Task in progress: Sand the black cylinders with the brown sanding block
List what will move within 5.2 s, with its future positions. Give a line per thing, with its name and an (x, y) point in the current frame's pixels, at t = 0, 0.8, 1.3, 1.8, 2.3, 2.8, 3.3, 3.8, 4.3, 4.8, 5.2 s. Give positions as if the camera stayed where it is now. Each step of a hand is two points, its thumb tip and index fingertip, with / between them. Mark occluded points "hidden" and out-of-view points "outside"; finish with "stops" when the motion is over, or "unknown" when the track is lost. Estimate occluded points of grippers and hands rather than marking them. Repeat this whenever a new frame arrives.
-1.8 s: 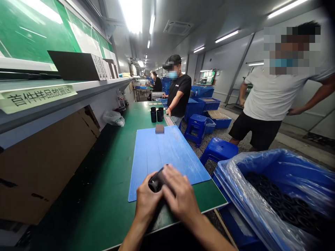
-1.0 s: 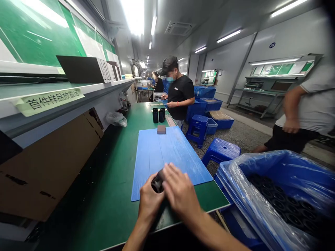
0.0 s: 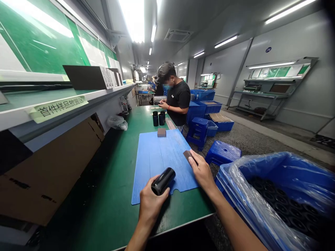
glossy black cylinder: (163, 181) (158, 185) (159, 183) (158, 184) (160, 180) (162, 184) (163, 183) (162, 183) (162, 183) (162, 183) (160, 184)
brown sanding block: (189, 157) (161, 175) (163, 170) (161, 176) (185, 164) (185, 164) (185, 164) (185, 164) (174, 168) (187, 162) (163, 171)
right hand: (188, 159)/(186, 151) (167, 179)/(162, 166) (169, 178)/(164, 165) (169, 180)/(164, 166) (166, 179)/(176, 159) (176, 167)/(169, 171) (179, 164)/(171, 168) (181, 165)/(177, 163) (176, 176)/(175, 160) (188, 172)/(186, 158) (167, 186)/(161, 170)

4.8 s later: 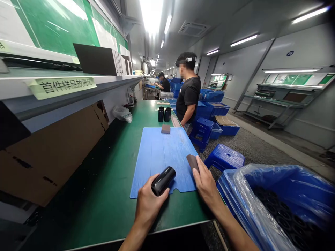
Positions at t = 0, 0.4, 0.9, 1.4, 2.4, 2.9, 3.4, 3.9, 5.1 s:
glossy black cylinder: (163, 181) (161, 181) (158, 184) (164, 181) (170, 176) (165, 180) (167, 180) (163, 177) (155, 181)
brown sanding block: (193, 163) (168, 169) (161, 174) (195, 159) (159, 185) (202, 176) (199, 177) (189, 173) (160, 172)
left hand: (167, 188)/(161, 174) (165, 188)/(162, 176) (166, 188)/(163, 176) (168, 189)/(162, 175) (167, 188)/(163, 175) (167, 184)/(158, 172) (159, 173)/(163, 176) (172, 182)/(164, 170) (164, 180)/(164, 171)
right hand: (192, 173)/(192, 158) (170, 185)/(165, 168) (169, 183)/(163, 167) (194, 163)/(192, 153) (171, 180)/(167, 166) (209, 173)/(202, 165) (209, 172)/(193, 165) (198, 168)/(186, 164) (168, 192)/(158, 175)

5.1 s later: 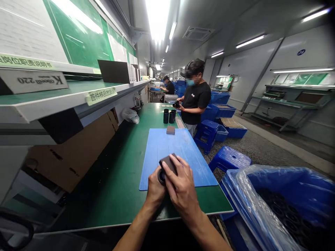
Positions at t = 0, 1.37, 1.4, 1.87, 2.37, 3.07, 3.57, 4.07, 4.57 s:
glossy black cylinder: (163, 176) (169, 175) (169, 175) (161, 176) (160, 176) (171, 174) (168, 177) (165, 176) (166, 175)
brown sanding block: (169, 165) (179, 184) (176, 186) (166, 166) (165, 168) (172, 168) (176, 168) (170, 164) (171, 163)
left hand: (171, 176)/(171, 168) (174, 181)/(169, 169) (173, 180)/(169, 169) (172, 178)/(171, 169) (168, 176)/(170, 169) (176, 182)/(169, 169) (175, 181)/(170, 170) stops
right hand: (175, 184)/(166, 169) (179, 190)/(179, 172) (177, 191)/(175, 173) (172, 184)/(167, 169) (170, 186)/(163, 171) unknown

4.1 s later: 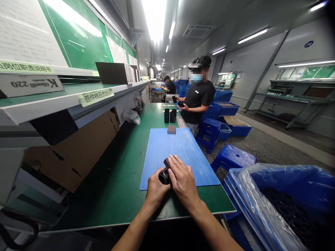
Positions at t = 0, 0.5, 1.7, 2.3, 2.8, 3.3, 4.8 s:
glossy black cylinder: (165, 176) (165, 175) (165, 176) (172, 175) (169, 176) (172, 175) (173, 175)
brown sanding block: (169, 164) (170, 163) (168, 162) (198, 156) (176, 175) (181, 167) (170, 182)
right hand: (173, 179)/(167, 165) (174, 180)/(169, 165) (173, 179)/(168, 164) (195, 164)/(193, 152) (181, 188)/(174, 170) (180, 185)/(173, 168) (178, 182)/(173, 165)

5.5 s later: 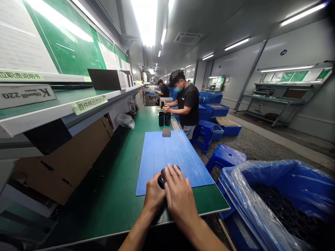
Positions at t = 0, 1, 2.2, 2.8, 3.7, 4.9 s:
brown sanding block: (164, 174) hidden (203, 157) (178, 179) (177, 172) (186, 155)
right hand: (172, 178)/(168, 163) (175, 179)/(169, 164) (202, 161)/(199, 153) (184, 186)/(181, 168) (181, 177)/(177, 163) (188, 161)/(185, 153)

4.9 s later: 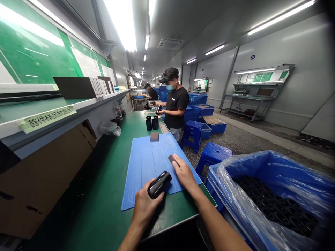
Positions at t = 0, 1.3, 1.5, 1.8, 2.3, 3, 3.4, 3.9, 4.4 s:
glossy black cylinder: (159, 185) (160, 187) (157, 187) (160, 186) (160, 184) (160, 185) (159, 184) (156, 183) (167, 192)
brown sanding block: (172, 160) (161, 194) (162, 177) (179, 159) (154, 194) (163, 178) (167, 170) (174, 171) (175, 171)
left hand: (162, 192)/(158, 180) (161, 193)/(159, 180) (161, 192)/(159, 180) (162, 192)/(158, 180) (160, 192)/(158, 181) (161, 193)/(158, 181) (161, 193)/(158, 180) (160, 191)/(154, 177) (171, 202)/(165, 183)
right hand: (174, 166)/(172, 158) (168, 187)/(162, 172) (167, 189)/(161, 174) (180, 165)/(178, 156) (166, 197)/(159, 181) (166, 190)/(158, 176) (167, 190)/(159, 176) (174, 173)/(174, 161) (181, 179)/(174, 172)

